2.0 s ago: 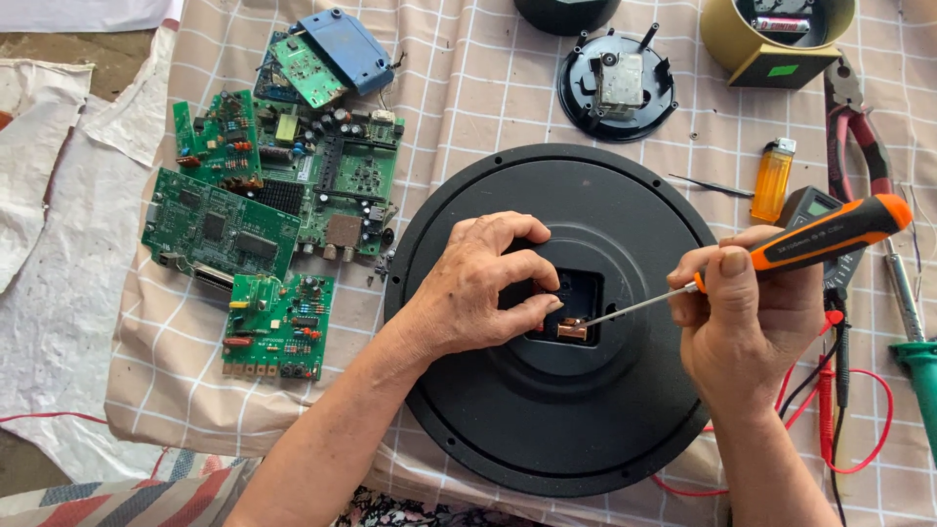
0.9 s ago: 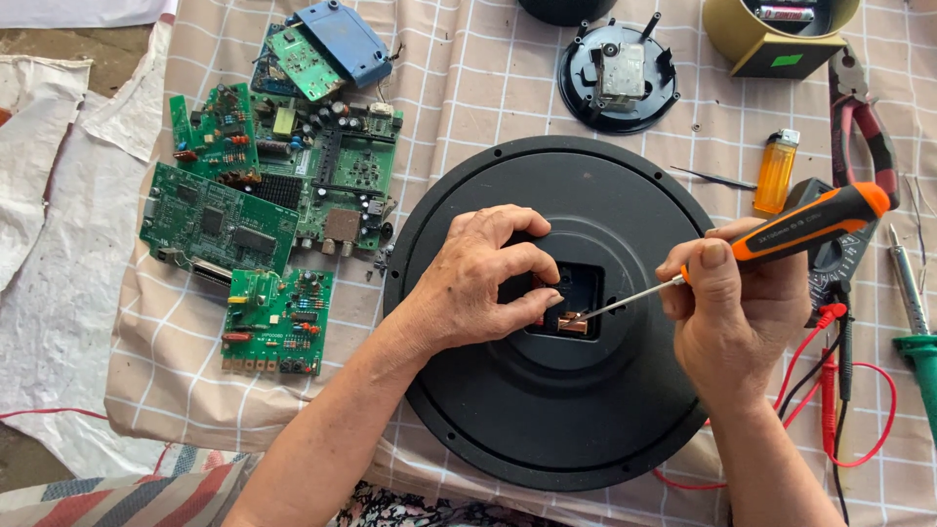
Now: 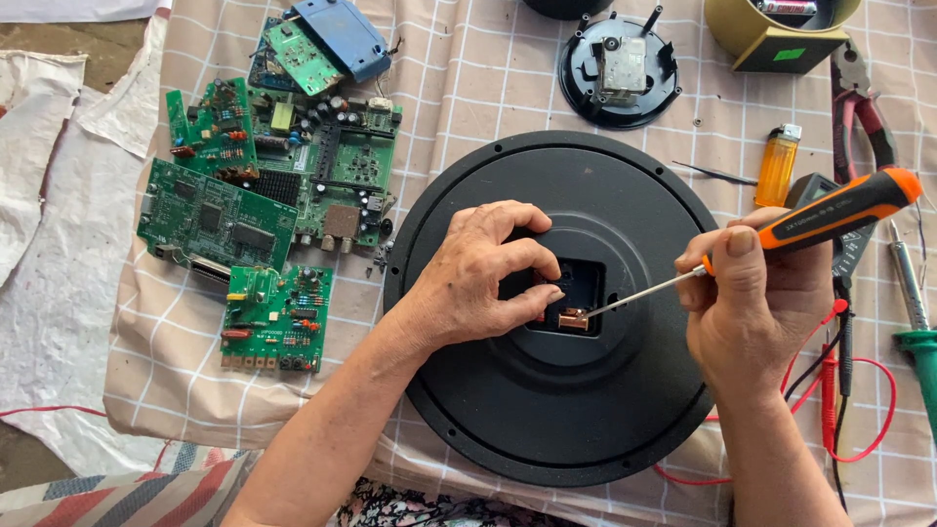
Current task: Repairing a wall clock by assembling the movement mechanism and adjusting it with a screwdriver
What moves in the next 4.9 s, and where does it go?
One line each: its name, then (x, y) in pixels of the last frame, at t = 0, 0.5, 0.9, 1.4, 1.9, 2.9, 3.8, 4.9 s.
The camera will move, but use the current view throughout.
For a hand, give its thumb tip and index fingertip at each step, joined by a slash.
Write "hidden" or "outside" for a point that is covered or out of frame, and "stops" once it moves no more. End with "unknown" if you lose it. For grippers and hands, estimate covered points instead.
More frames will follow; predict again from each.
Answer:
orange and black screwdriver: (764, 240) (764, 241) (760, 238) (761, 235) (761, 233) (760, 232) (784, 224) (756, 229)
left hand: (549, 298)/(545, 281) (549, 300)/(544, 283) (547, 300)/(545, 281) (546, 301)/(542, 284) (545, 299)/(544, 280) (529, 258)/(542, 245) (550, 301)/(546, 291) (543, 302)/(543, 292)
right hand: (736, 232)/(744, 226) (734, 231)/(744, 225) (734, 230)/(743, 224) (737, 225)/(747, 222) (736, 226)/(748, 220) (742, 229)/(741, 219) (772, 215)/(777, 206) (736, 228)/(737, 214)

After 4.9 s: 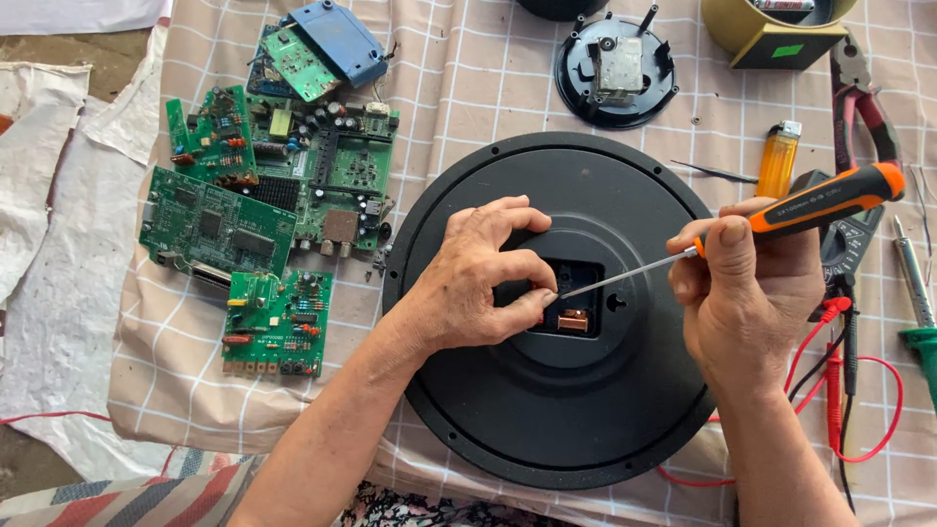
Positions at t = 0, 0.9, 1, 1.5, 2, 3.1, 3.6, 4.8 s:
orange and black screwdriver: (753, 228) (736, 236) (735, 236) (727, 240) (745, 231) (757, 224) (795, 211) outside
left hand: (542, 304)/(541, 294) (540, 305)/(541, 294) (541, 304)/(541, 293) (543, 304)/(541, 294) (542, 304)/(541, 294) (541, 305)/(539, 293) (537, 305)/(540, 290) (563, 320)/(575, 304)
right hand: (732, 228)/(734, 214) (711, 237)/(711, 226) (709, 237)/(712, 224) (699, 243)/(709, 227) (721, 236)/(726, 217) (735, 227)/(740, 214) (779, 204)/(788, 199) outside

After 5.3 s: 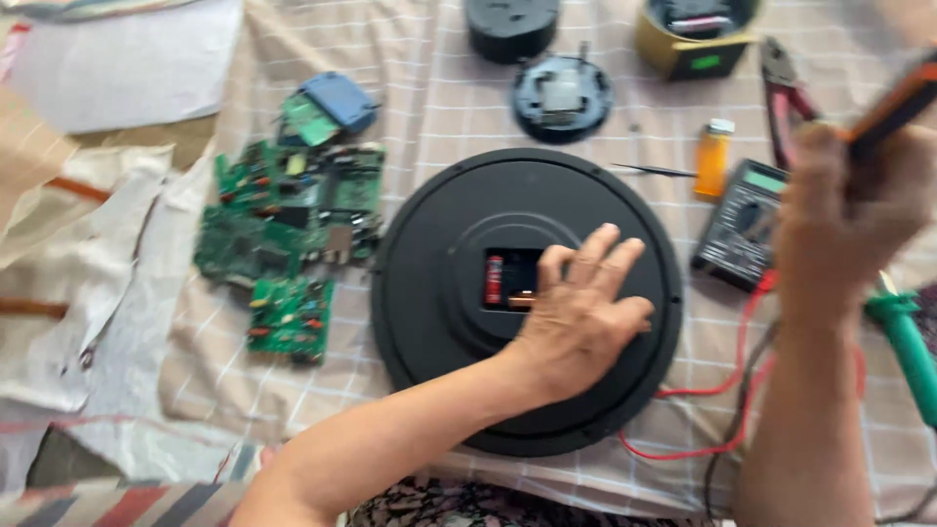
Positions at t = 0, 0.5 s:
left hand: (639, 326)/(636, 309) (654, 327)/(657, 318)

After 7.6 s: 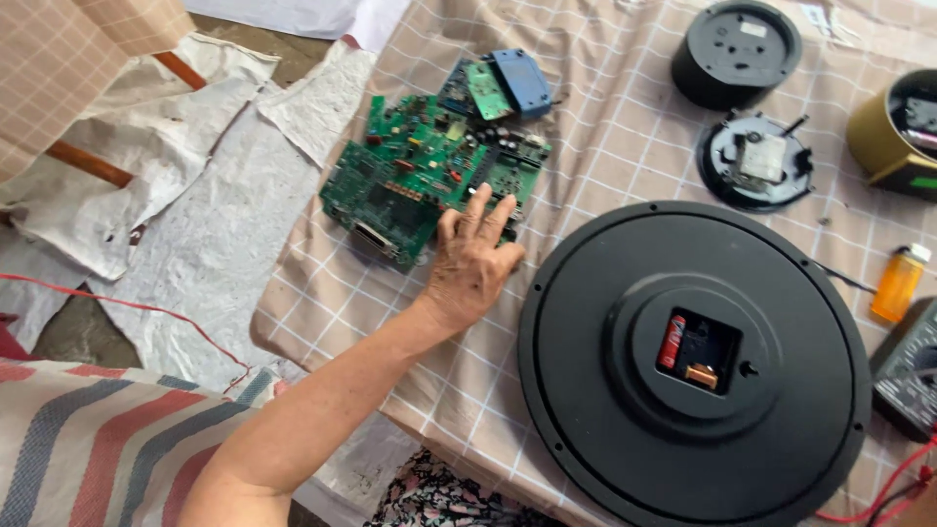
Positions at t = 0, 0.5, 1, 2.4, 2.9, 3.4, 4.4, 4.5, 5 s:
tiny metal screw: hidden hidden (509, 288) (713, 284) (712, 286) (714, 287) stops
left hand: (519, 257)/(512, 254) (522, 243)/(537, 235) (502, 300)/(502, 286) (702, 295)/(714, 273) (699, 296)/(709, 272) (704, 302)/(713, 278) stops

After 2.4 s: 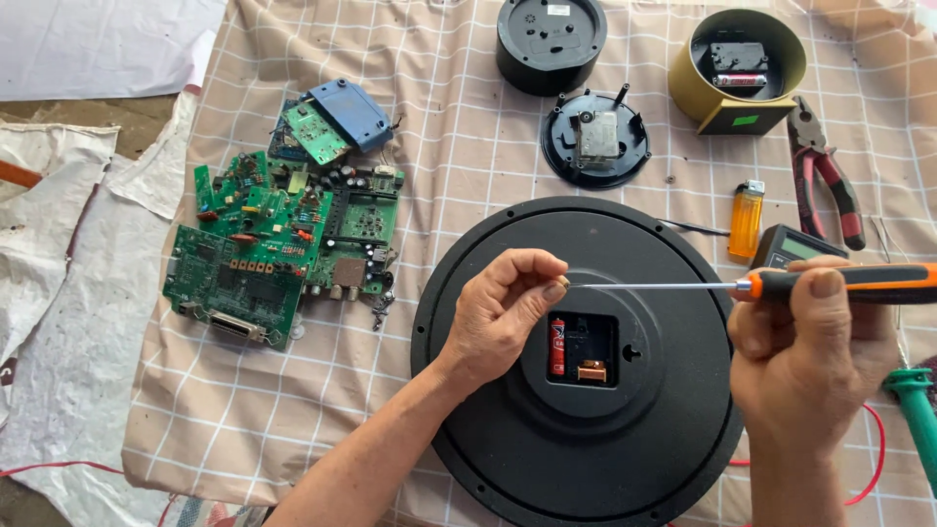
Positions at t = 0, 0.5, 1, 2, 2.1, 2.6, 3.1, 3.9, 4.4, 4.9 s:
right hand: (820, 272)/(803, 279) (805, 273)/(787, 278) (796, 273)/(783, 280) (809, 276)/(802, 279) (799, 276)/(791, 280) (811, 275)/(799, 281) stops

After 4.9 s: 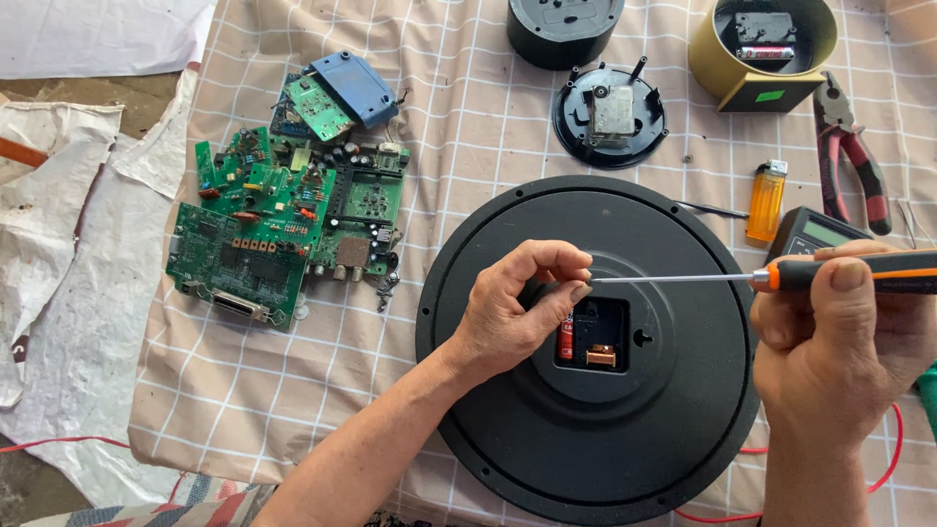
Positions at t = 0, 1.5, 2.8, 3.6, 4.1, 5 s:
orange and black screwdriver: (785, 275) (802, 274) (808, 266) (822, 254) (817, 250) (826, 262)
left hand: (580, 296)/(584, 264) (580, 295)/(587, 264) (577, 280)/(582, 253) (365, 306)/(369, 292) (372, 313)/(377, 305) (369, 303)/(370, 291)
right hand: (842, 258)/(833, 265) (866, 258)/(849, 268) (867, 255)/(847, 248) (863, 248)/(812, 259) (867, 256)/(805, 255) (892, 253)/(828, 262)

